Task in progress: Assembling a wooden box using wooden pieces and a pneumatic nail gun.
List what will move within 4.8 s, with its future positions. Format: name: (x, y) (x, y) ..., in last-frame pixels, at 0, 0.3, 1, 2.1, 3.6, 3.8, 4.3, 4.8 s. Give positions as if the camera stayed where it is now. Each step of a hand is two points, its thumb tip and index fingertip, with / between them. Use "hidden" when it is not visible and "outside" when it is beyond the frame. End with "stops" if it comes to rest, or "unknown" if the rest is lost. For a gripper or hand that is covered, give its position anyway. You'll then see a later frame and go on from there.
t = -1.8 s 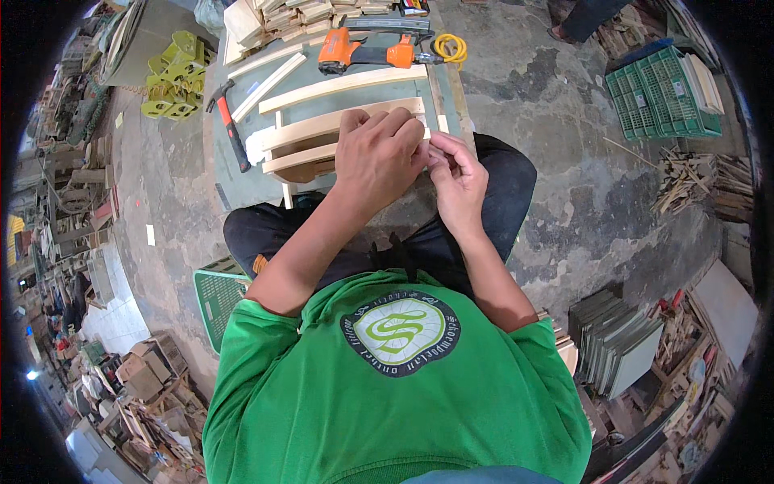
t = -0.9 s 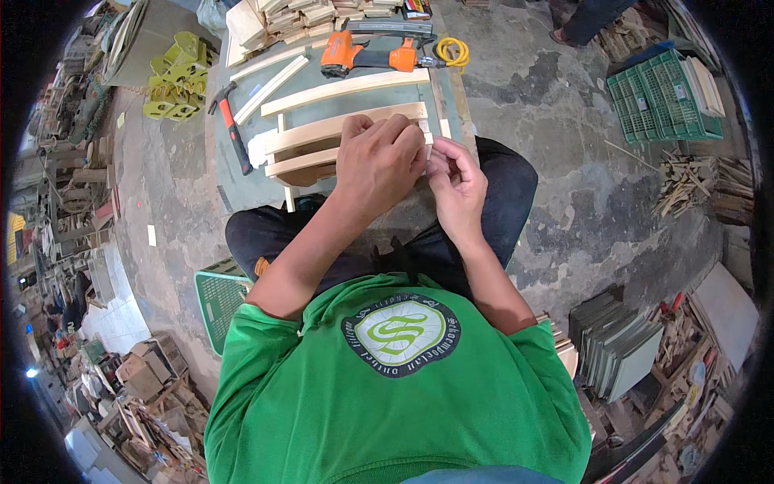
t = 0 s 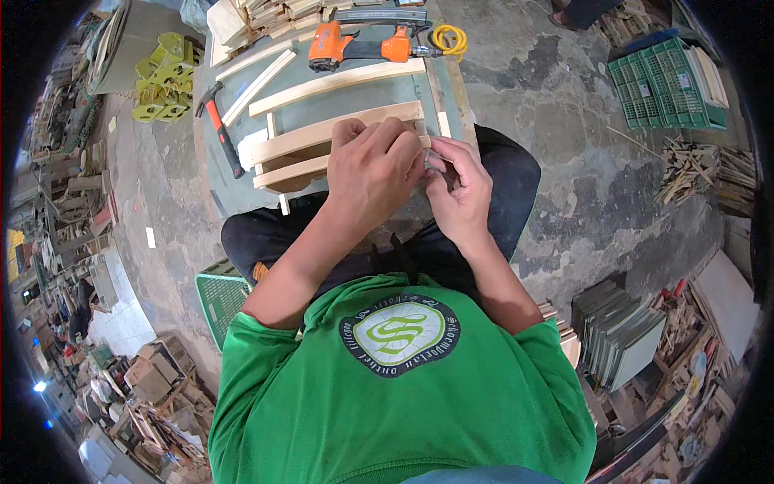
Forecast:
orange pneumatic nail gun: (357, 46) (357, 46) (357, 46) (443, 34) (452, 207) (454, 204) (525, 97) (603, 257)
slatted wooden box: (321, 150) (320, 151) (322, 152) (337, 149) (333, 147) (331, 148) (338, 148) (362, 150)
narrow wooden slat: (324, 163) (323, 165) (327, 167) (344, 166) (340, 152) (338, 152) (347, 160) (374, 140)
left hand: (415, 154)/(410, 153) (418, 156)/(410, 153) (417, 155)/(409, 155) (424, 160)/(418, 156) (420, 151)/(418, 151) (420, 151)/(418, 149) (431, 161)/(430, 154) (540, 267)/(538, 226)
right hand: (432, 172)/(431, 140) (431, 173)/(431, 141) (442, 171)/(433, 147) (458, 61)/(454, 24) (474, 206)/(474, 236) (467, 211)/(469, 233) (527, 112)/(528, 121) (636, 263)/(611, 262)

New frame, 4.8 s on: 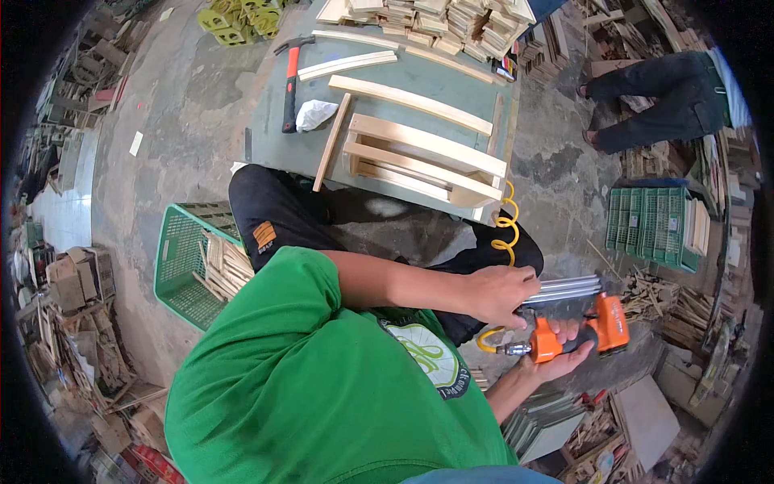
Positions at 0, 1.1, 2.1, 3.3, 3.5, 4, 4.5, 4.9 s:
orange pneumatic nail gun: (578, 324) (548, 278) stops
small cardboard box of nails: (504, 68) (504, 68) (506, 65) (504, 65) (509, 66) (521, 69) (500, 64) (497, 64)
left hand: (518, 323)/(527, 291) (458, 69)/(458, 66) (489, 53)/(486, 52) (490, 48)/(491, 45) (501, 44)/(503, 42) (493, 58)/(494, 59) (482, 53)/(477, 50) (492, 48)/(486, 45)
right hand: (594, 340)/(575, 335) (542, 298)/(537, 271) stops

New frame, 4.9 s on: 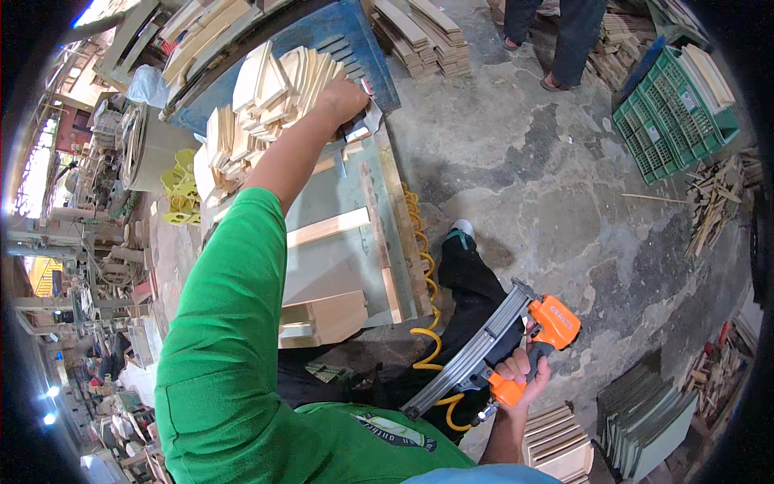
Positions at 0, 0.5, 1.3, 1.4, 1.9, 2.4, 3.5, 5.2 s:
orange pneumatic nail gun: (527, 339) (526, 338) (527, 337) (526, 337) (525, 337) (534, 339) (512, 479) (481, 337)
left hand: (355, 105)/(350, 107) (356, 101)/(354, 103) (350, 105)/(347, 107) (349, 107)/(347, 108) (341, 162)/(346, 160) (352, 163)/(352, 153) (474, 375)/(456, 365) (423, 308)/(441, 320)
right hand: (548, 358)/(533, 325) (546, 357)/(531, 325) (547, 356)/(530, 324) (547, 356)/(530, 323) (548, 353)/(533, 321) (550, 366)/(540, 323) outside/(518, 455) (447, 414)/(466, 398)

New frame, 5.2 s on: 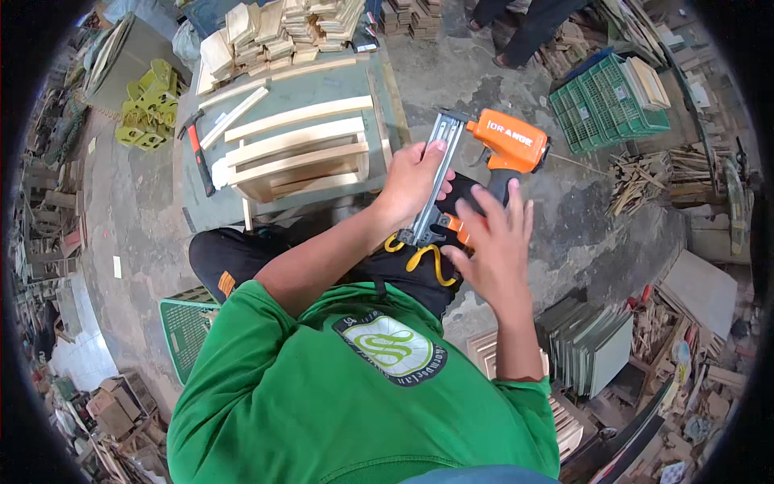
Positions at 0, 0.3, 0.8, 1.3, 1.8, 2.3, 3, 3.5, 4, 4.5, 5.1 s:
orange pneumatic nail gun: (481, 167) (496, 166) (542, 239) (490, 175) (437, 154) (430, 156) (453, 166) (430, 254) (445, 218) (419, 61) (327, 84)
narrow wooden slat: (299, 160) (299, 160) (299, 160) (279, 167) (284, 172) (287, 174) (289, 173) (291, 163) (298, 161) (304, 163) (305, 162)
left hand: (441, 141)/(446, 160) (456, 128)/(458, 150) (500, 159)/(496, 183) (358, 164)/(350, 151) (356, 170)/(353, 161) (358, 175)/(354, 161) (355, 167)/(354, 163) (269, 196)/(245, 187) (260, 187)/(239, 174) (260, 187)/(252, 172) (267, 187)/(253, 182)
right hand: (466, 227)/(490, 189) (448, 231)/(453, 203) (510, 285)/(503, 231) (471, 182)/(468, 183) (418, 133)/(423, 158) (408, 130)/(418, 162) (426, 172)/(436, 178) (438, 284)/(426, 231) (451, 249)/(447, 216) (408, 83)/(421, 77) (337, 102)/(321, 74)

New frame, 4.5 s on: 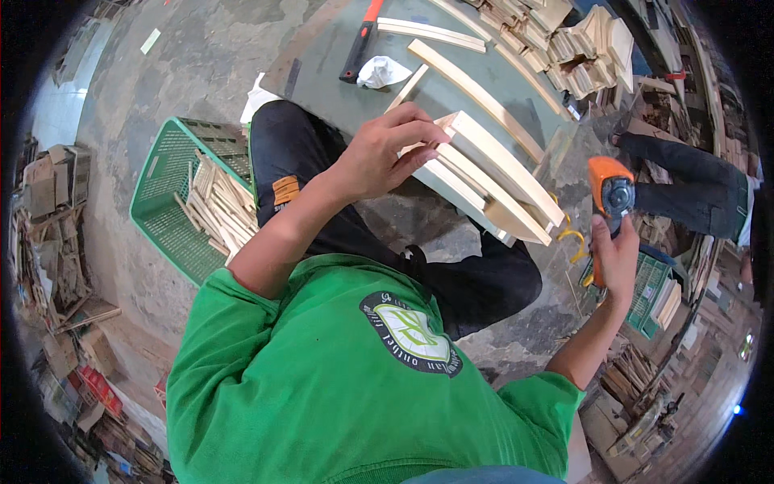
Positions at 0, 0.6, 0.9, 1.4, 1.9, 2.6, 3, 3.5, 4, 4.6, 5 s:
orange pneumatic nail gun: (611, 206) (524, 104) (514, 107) (511, 120) stops
slatted wooden box: (490, 179) (485, 178) (484, 179) (468, 162) (475, 166) stops
narrow wooden slat: (496, 191) (495, 190) (494, 191) (470, 177) stops
left hand: (431, 154)/(443, 138) (436, 162)/(432, 145) (433, 164)/(432, 147) (436, 166)/(431, 151) (428, 166)/(424, 152) (428, 162)/(421, 152) (430, 160)/(420, 156) (428, 161)/(422, 155) (443, 158)/(426, 153) (444, 165)/(426, 152) (447, 173)/(426, 148)
right hand: (595, 215)/(600, 213) (518, 127)/(531, 94) (509, 132)/(518, 98) (488, 163)/(497, 136) (457, 176)/(468, 162) (455, 177)/(465, 164) (455, 176)/(465, 163) (456, 176)/(466, 163) (456, 174)/(464, 161) (466, 184)/(475, 170) (466, 182)/(475, 168)

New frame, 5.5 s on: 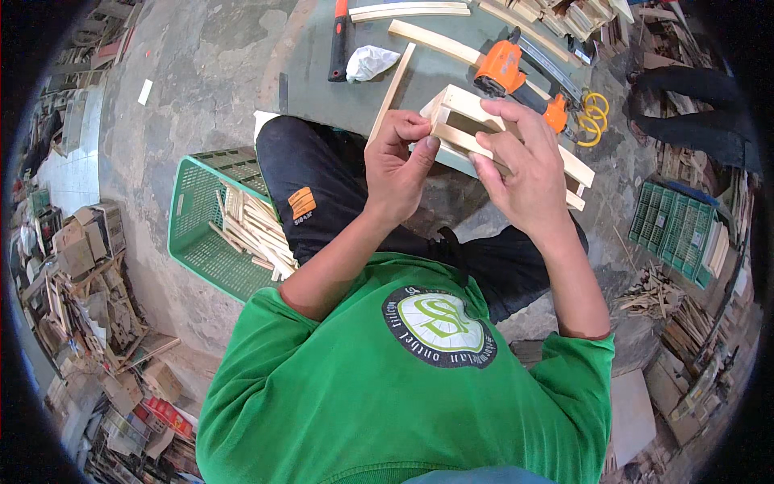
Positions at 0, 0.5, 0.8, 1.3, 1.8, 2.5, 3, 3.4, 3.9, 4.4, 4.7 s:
orange pneumatic nail gun: (520, 81) (520, 81) (520, 81) (520, 81) (520, 81) (520, 81) (520, 81) (516, 76) (657, 137) (599, 290) (520, 222)
slatted wooden box: (490, 140) (488, 140) (489, 140) (489, 139) (489, 138) (491, 141) (492, 140) (504, 150) (500, 149) (500, 147) (465, 126)
narrow wooden slat: (486, 150) (485, 150) (485, 150) (485, 149) (486, 149) (488, 152) (490, 152) (514, 170) (509, 169) (507, 161) (461, 135)
left hand: (437, 140)/(429, 131) (438, 140)/(430, 135) (440, 139)/(430, 136) (439, 140)/(429, 136) (438, 143)/(430, 134) (462, 155)/(431, 133) (466, 136)/(428, 123) (460, 142)/(425, 129) (465, 149)/(426, 137) (470, 144)/(431, 132) (476, 144)/(436, 130)
right hand: (483, 157)/(489, 140) (483, 157)/(489, 141) (483, 157)/(488, 141) (483, 158)/(489, 141) (483, 158)/(489, 142) (480, 159)/(487, 145) (484, 157)/(488, 132) (522, 113)/(527, 63) (660, 167)/(652, 136) (605, 345)/(588, 294) (529, 243)/(513, 269)

